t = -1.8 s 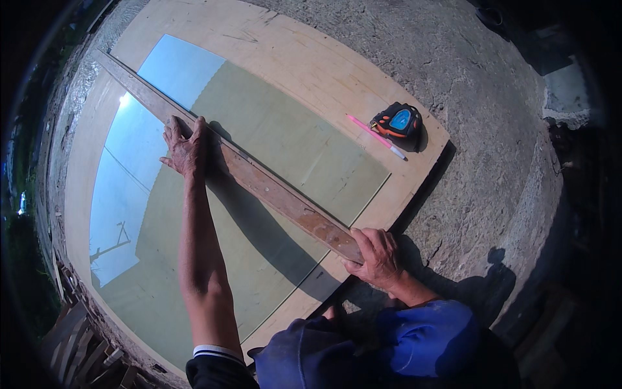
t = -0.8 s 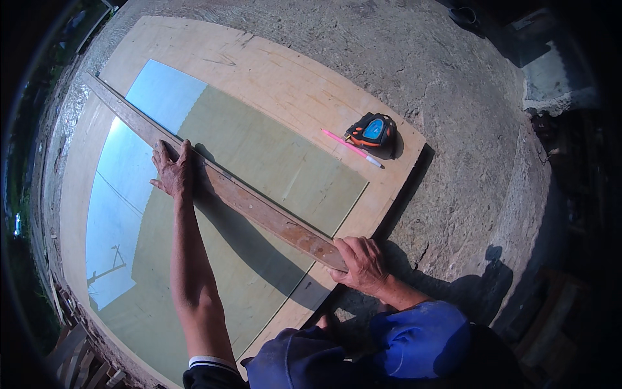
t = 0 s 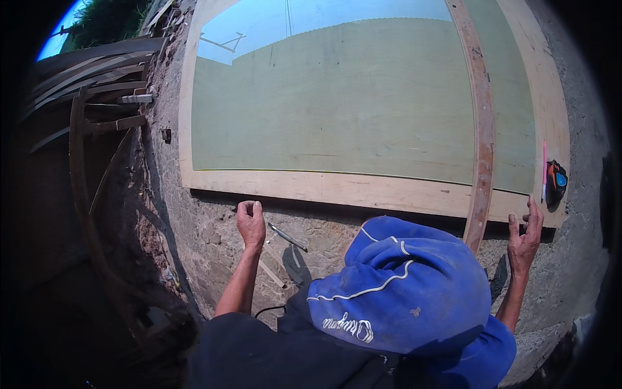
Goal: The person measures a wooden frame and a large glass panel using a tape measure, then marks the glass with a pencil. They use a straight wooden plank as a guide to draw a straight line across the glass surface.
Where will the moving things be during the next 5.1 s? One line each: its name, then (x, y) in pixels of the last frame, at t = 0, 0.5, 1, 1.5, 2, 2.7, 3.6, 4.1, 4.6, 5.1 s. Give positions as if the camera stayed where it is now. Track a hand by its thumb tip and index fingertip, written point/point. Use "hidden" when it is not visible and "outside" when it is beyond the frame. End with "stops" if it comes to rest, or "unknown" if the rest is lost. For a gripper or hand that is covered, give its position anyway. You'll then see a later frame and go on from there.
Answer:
long wooden plank: (481, 88) (481, 88) (481, 88) (481, 88) (481, 88) (481, 88) (481, 88) (481, 88) (481, 88) (473, 52)
pen-shaped glass cutter: (288, 238) (288, 239) (505, 167) (584, 223) (587, 237) (582, 237) (577, 234) (578, 238) (552, 230) (533, 222)
left hand: (259, 201)/(258, 204) (286, 226)/(285, 234) (472, 141)/(478, 140) (565, 180)/(566, 189) (557, 216)/(570, 206) (544, 218)/(552, 212) (560, 223)/(553, 217) (542, 219)/(546, 209) (480, 68)/(469, 38) (460, 67)/(453, 18)
right hand: (513, 215)/(530, 195) (499, 211)/(513, 184) (508, 227)/(519, 214) (572, 247)/(583, 247) (596, 245)/(594, 237) (592, 240)/(589, 229) (573, 227)/(562, 214) (578, 230)/(566, 227) (559, 231)/(551, 220) (536, 226)/(525, 219)

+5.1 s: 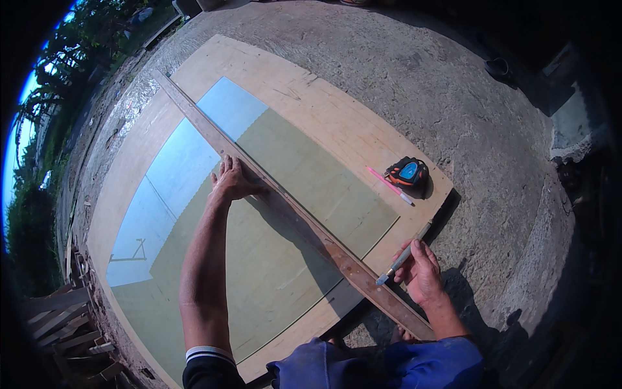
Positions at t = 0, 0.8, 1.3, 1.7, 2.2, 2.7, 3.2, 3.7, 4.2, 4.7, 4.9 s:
long wooden plank: (258, 180) (235, 156) (279, 186) (287, 191) (258, 208) (258, 208) (268, 192) (272, 199) (248, 199) (237, 197) (230, 189)
pen-shaped glass cutter: (403, 257) (383, 227) (391, 261) (373, 282) (400, 258) (387, 269) (405, 301) (435, 272) (385, 281) (386, 278) (389, 278)
left hand: (265, 195)/(232, 155) (271, 194)/(256, 179) (265, 194)/(234, 158) (264, 191)/(234, 158) (270, 189)/(253, 167) (268, 190)/(251, 169) (267, 192)/(244, 171) (268, 191)/(246, 172) (269, 193)/(243, 162) stops
right hand: (419, 239)/(406, 245) (388, 216)/(383, 221) (385, 265)/(386, 257) (358, 281)/(367, 266) (405, 250)/(394, 250) (376, 266)/(376, 256) (396, 304)/(389, 296) (437, 276)/(429, 263) (373, 276)/(374, 266) (373, 273)/(373, 262) (375, 271)/(374, 260)

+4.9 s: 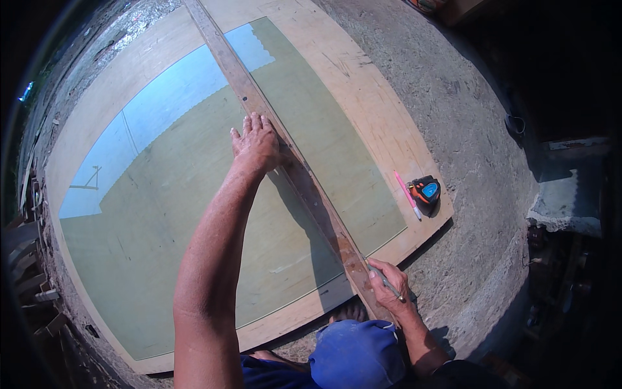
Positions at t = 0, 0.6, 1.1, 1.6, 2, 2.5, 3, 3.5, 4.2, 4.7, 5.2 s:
long wooden plank: (290, 160) (282, 142) (270, 119) (265, 111) stops
pen-shaped glass cutter: (386, 282) (318, 152) (255, 48) (241, 29) (243, 29) (244, 29) (245, 29) (245, 30) (244, 31) (242, 32) (239, 33)
left hand: (286, 163)/(261, 115) (289, 160)/(268, 119) (281, 145)/(271, 124) stops
right hand: (374, 273)/(374, 261) (303, 148)/(305, 144) (241, 50)/(243, 54) (229, 35)/(232, 37) (229, 33)/(231, 36) (231, 30)/(235, 33) (233, 32)/(235, 34) (230, 33)/(234, 36) stops

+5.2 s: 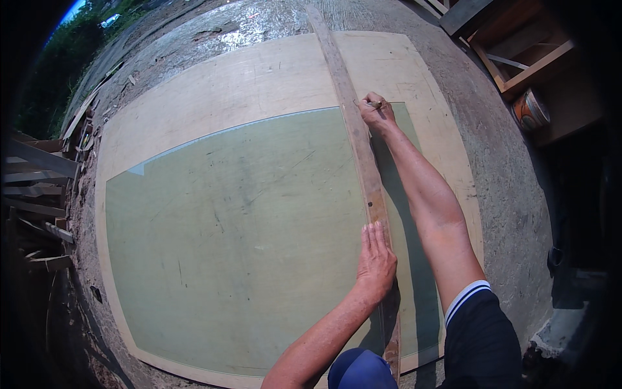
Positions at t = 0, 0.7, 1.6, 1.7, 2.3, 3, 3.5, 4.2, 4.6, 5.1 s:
long wooden plank: (376, 209) (376, 209) (376, 219) (376, 218) (375, 219) (374, 218) (384, 226) (491, 246) (490, 225) (487, 249)
pen-shaped glass cutter: (371, 104) (371, 104) (405, 225) (407, 233) (412, 344) (409, 379) hidden hidden hidden hidden
right hand: (361, 102)/(362, 102) (361, 102)/(362, 103) (391, 207)/(393, 207) (394, 219)/(395, 218) (403, 334)/(405, 327) (402, 369)/(404, 364) (387, 368)/(406, 355) (485, 334)/(498, 322) (491, 312)/(501, 300) (486, 311)/(497, 297)

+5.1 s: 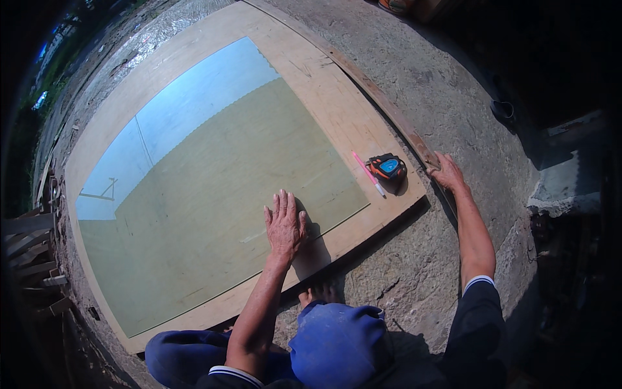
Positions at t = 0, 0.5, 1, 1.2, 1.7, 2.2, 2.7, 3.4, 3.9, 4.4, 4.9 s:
long wooden plank: (389, 109) (412, 139) stops
pen-shaped glass cutter: hidden (360, 129) (346, 114) (351, 122) stops
large glass panel: (212, 185) (212, 185) (212, 185) (212, 185) (212, 185) (212, 185) (225, 180) (242, 200) (258, 203) (230, 193) (230, 193)
left hand: (304, 213)/(289, 194) (307, 219)/(291, 199) (287, 211)/(272, 195) (269, 187)/(255, 175) (204, 104)/(195, 102) (197, 82)/(185, 82) (201, 80)/(186, 78) (195, 80)/(184, 78) (200, 81)/(192, 81) (254, 179)/(253, 170) (328, 287)/(334, 282)
right hand: (431, 170)/(437, 153) (360, 140)/(358, 123) (351, 123)/(349, 113) (324, 120)/(318, 104) (309, 103)/(312, 92) (310, 109)/(313, 97) (310, 109)/(315, 97) (305, 101)/(312, 89) (304, 103)/(318, 89) (304, 99)/(311, 85) (344, 192)/(340, 184)

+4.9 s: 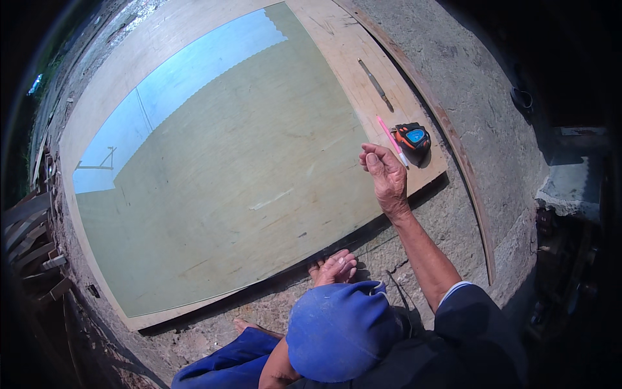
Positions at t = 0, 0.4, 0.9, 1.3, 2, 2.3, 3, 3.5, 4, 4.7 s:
large glass panel: (228, 160) (228, 158) (222, 159) (221, 161) (219, 161) (215, 161) (213, 163) (199, 169) stops
left hand: (341, 259)/(346, 254) (336, 245)/(342, 241) (339, 238)/(347, 235) (338, 238)/(346, 236) (338, 239)/(347, 238) (339, 240)/(349, 237) (338, 241)/(346, 243) (337, 240)/(344, 238) (304, 250)/(313, 253) (281, 237)/(308, 236)
right hand: (370, 159)/(364, 149) (362, 235)/(358, 236) (360, 229)/(355, 232) (360, 230)/(355, 232) (361, 230)/(355, 232) (361, 230)/(355, 231) (361, 231)/(355, 232) (367, 227)/(363, 227) (370, 224)/(365, 225) (374, 223)/(368, 224)

